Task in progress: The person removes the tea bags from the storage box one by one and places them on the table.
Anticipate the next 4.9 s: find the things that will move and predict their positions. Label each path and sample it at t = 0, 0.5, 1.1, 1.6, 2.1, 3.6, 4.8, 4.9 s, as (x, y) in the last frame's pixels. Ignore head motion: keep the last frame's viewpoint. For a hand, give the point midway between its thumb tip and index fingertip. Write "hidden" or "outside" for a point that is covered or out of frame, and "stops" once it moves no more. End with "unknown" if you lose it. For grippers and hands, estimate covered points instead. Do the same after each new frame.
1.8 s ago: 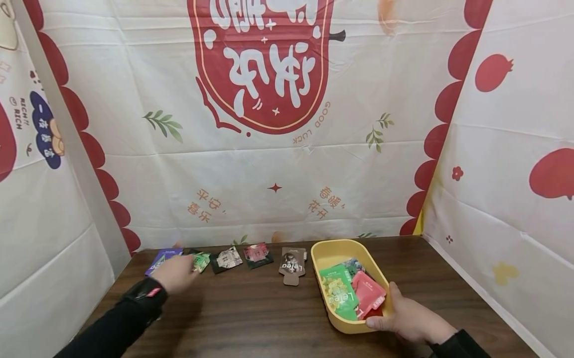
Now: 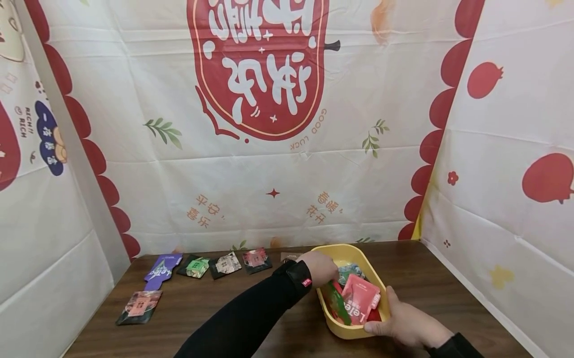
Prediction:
green LeTea pouch: (339, 304) (311, 246) (227, 271) (179, 300) (176, 301) (177, 287) stops
left hand: (337, 282) (315, 259) (233, 283) (180, 308) (176, 303) (297, 264) (378, 298) (378, 296)

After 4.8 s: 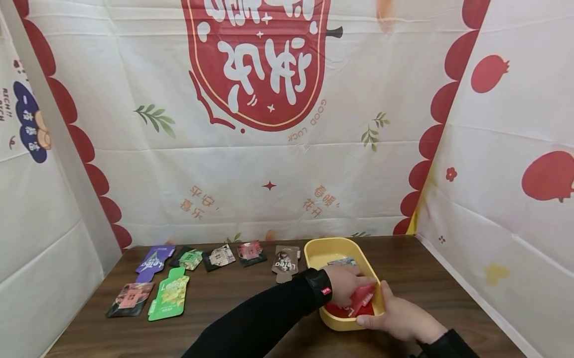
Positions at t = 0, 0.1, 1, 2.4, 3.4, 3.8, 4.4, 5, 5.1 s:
pink LeTea pouch: (361, 297) (360, 296) (322, 272) (272, 251) (213, 289) (207, 298) stops
small red tea packet: (335, 309) (335, 309) (335, 309) (335, 309) (335, 309) (335, 309) (335, 309) (335, 309) (342, 300)
left hand: (373, 293) (373, 292) (324, 268) (277, 253) (213, 295) (206, 302) (218, 285) (333, 280) (338, 287)

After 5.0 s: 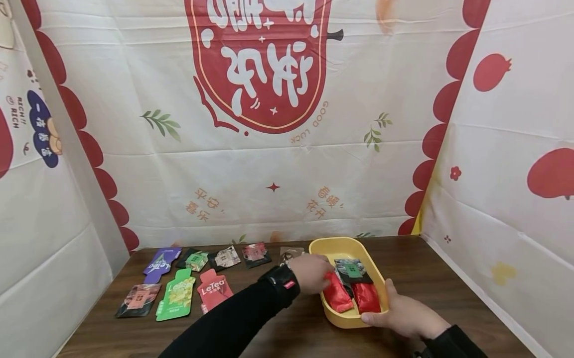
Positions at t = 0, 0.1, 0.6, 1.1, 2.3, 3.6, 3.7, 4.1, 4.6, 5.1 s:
small red tea packet: (336, 292) (340, 297) (341, 300) (339, 303) (308, 266) (252, 271) (251, 273) (250, 285) stops
left hand: (337, 279) (342, 287) (345, 295) (345, 298) (310, 272) (266, 248) (265, 252) (267, 266) (265, 268) (264, 270)

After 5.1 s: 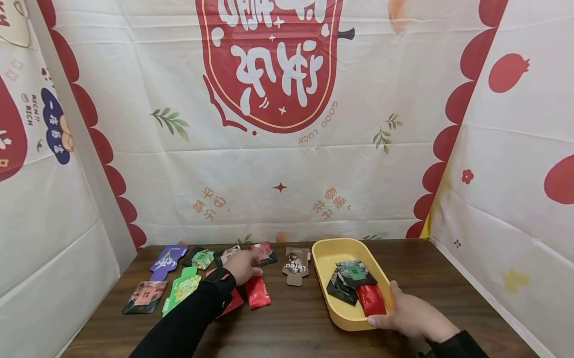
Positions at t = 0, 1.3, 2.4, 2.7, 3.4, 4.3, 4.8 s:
yellow plastic storage box: (352, 283) (353, 283) (353, 282) (353, 282) (368, 284) stops
dark tea sachet with green label: (355, 273) (355, 273) (366, 278) (356, 265) (296, 247) (300, 303) (299, 304)
left hand: (270, 270) (370, 278) (365, 281) (357, 267) (301, 253) (307, 316) (302, 326)
right hand: (391, 302) (391, 301) (391, 300) (392, 300) (408, 305) (408, 305) (407, 299)

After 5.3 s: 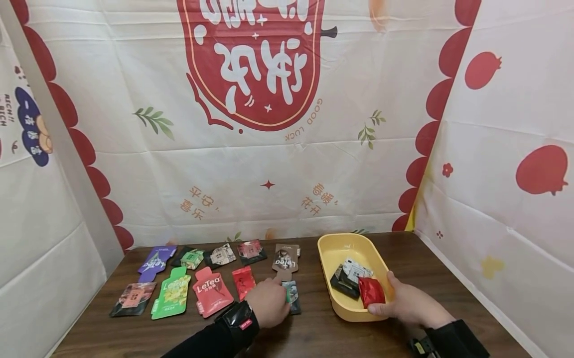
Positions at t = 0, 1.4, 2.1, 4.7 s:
dark tea sachet with green label: (291, 296) (294, 285) stops
white and black tea sachet: (356, 271) (360, 267) (323, 249) hidden
left hand: (297, 304) (364, 266) (323, 245) unknown

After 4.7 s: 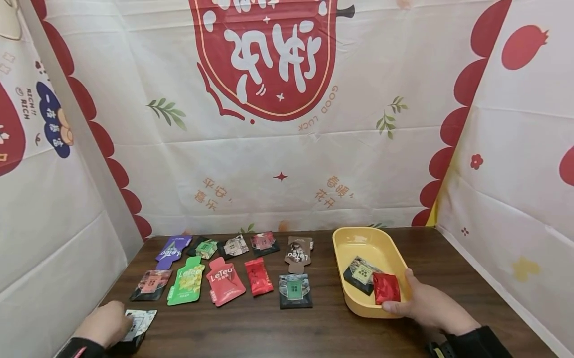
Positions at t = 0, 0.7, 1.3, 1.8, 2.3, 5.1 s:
dark tea sachet with yellow label: (362, 274) (362, 274) (370, 279) (371, 274) (363, 240) hidden

